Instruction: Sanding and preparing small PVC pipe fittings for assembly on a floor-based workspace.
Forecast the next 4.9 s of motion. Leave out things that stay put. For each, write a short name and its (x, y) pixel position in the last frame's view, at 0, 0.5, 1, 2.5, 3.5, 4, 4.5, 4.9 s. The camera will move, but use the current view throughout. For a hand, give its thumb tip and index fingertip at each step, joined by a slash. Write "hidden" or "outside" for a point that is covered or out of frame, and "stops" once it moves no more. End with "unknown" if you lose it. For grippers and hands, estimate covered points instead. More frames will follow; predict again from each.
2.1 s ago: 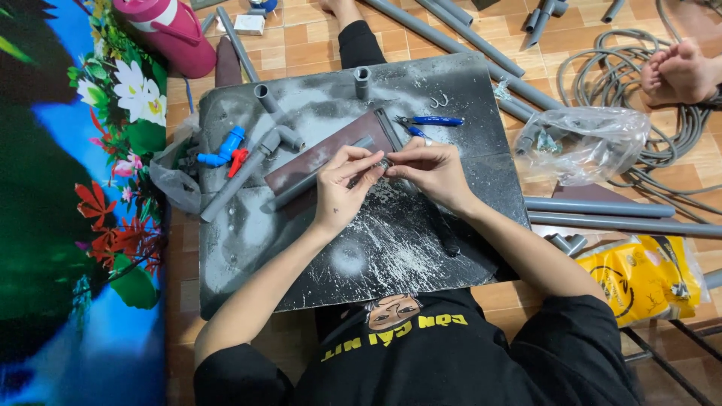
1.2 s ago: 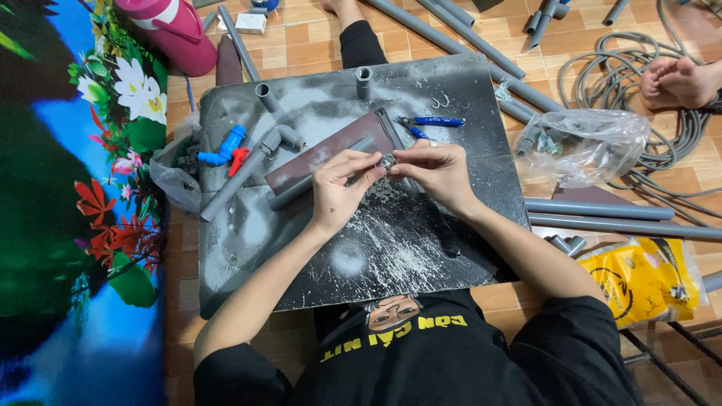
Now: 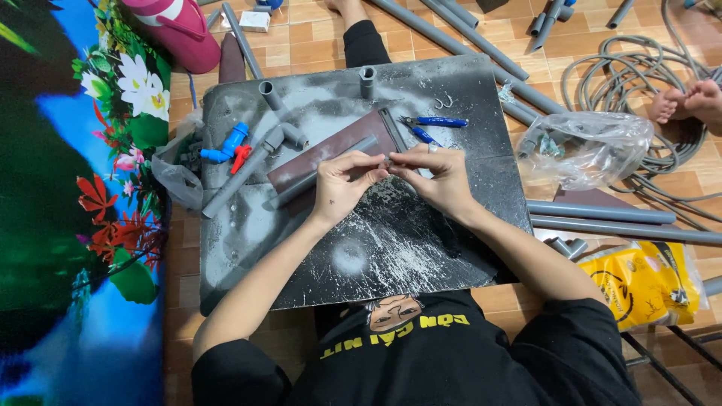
small grey PVC ring: (385, 164) (380, 161) (388, 164) (395, 169) (398, 171) (393, 170) (383, 165) (387, 167)
left hand: (390, 170)/(387, 156) (381, 163)/(376, 146) (387, 170)/(383, 153) (395, 179)/(390, 160) (397, 180)/(392, 164) (394, 171)/(390, 158) (382, 162)/(384, 154) (388, 168)/(388, 161)

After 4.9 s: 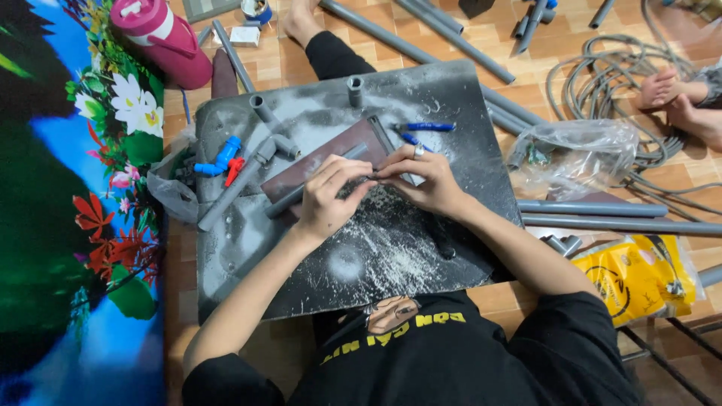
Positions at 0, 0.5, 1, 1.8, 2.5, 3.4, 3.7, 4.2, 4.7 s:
small grey PVC ring: (373, 176) (366, 193) (362, 193) (367, 189) stops
left hand: (375, 176)/(374, 170) (363, 188)/(364, 192) (360, 189)/(358, 195) (369, 197)/(361, 198) (370, 199)/(366, 194) (369, 195)/(366, 191) (363, 190)/(361, 184) (365, 193)/(363, 187) (365, 196)/(366, 189)
right hand: (380, 178)/(381, 176) (376, 197)/(374, 197) (371, 200)/(366, 194) (381, 194)/(371, 188) (383, 192)/(378, 195) (388, 191)/(383, 191) stops

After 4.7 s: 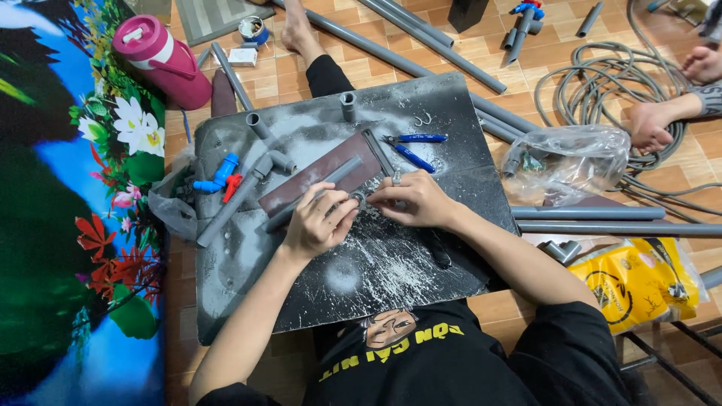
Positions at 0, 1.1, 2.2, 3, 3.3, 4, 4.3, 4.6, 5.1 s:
small grey PVC ring: (359, 198) (364, 202) (362, 201) (363, 211) (366, 213) (367, 209) (363, 204) stops
left hand: (356, 207)/(357, 200) (361, 205)/(363, 203) (355, 203)/(362, 199) (370, 215)/(362, 216) (371, 215)/(362, 217) (363, 210)/(356, 208) (359, 201)/(356, 201) stops

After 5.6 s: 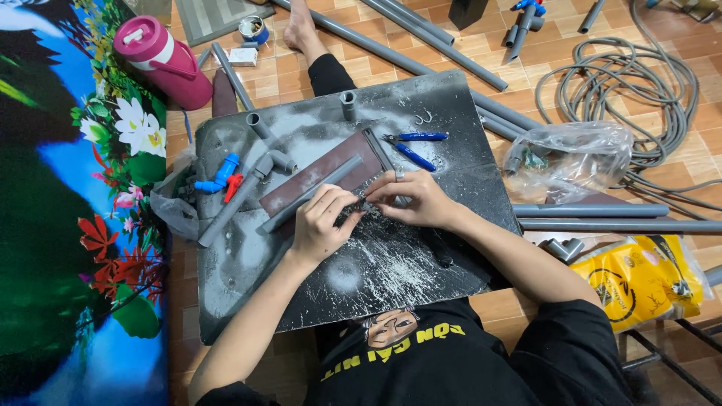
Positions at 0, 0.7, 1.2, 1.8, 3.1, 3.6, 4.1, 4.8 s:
small grey PVC ring: (360, 202) (360, 201) (360, 205) (365, 207) (363, 201) (338, 180) (318, 173) (316, 174)
left hand: (363, 203)/(355, 201) (358, 204)/(355, 200) (368, 207)/(354, 202) (364, 210)/(356, 204) (367, 206)/(359, 194) (342, 185)/(333, 172) (317, 179)/(318, 176) (317, 182)/(316, 179)
right hand: (376, 203)/(371, 203) (374, 210)/(369, 205) (377, 212)/(372, 211) (375, 204)/(373, 209) (375, 204)/(372, 206) (389, 178)/(387, 164) (389, 187)/(395, 173) (399, 173)/(397, 165)

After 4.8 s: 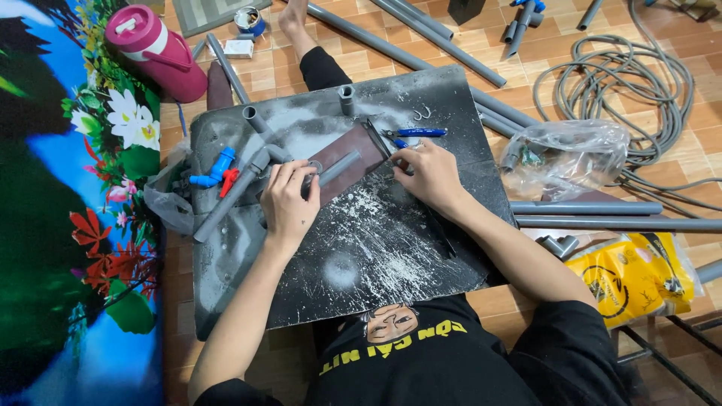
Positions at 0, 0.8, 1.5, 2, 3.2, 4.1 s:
right hand: (398, 167)/(396, 159) (397, 171)/(394, 159) (388, 176)/(376, 166) (392, 179)/(384, 172) stops

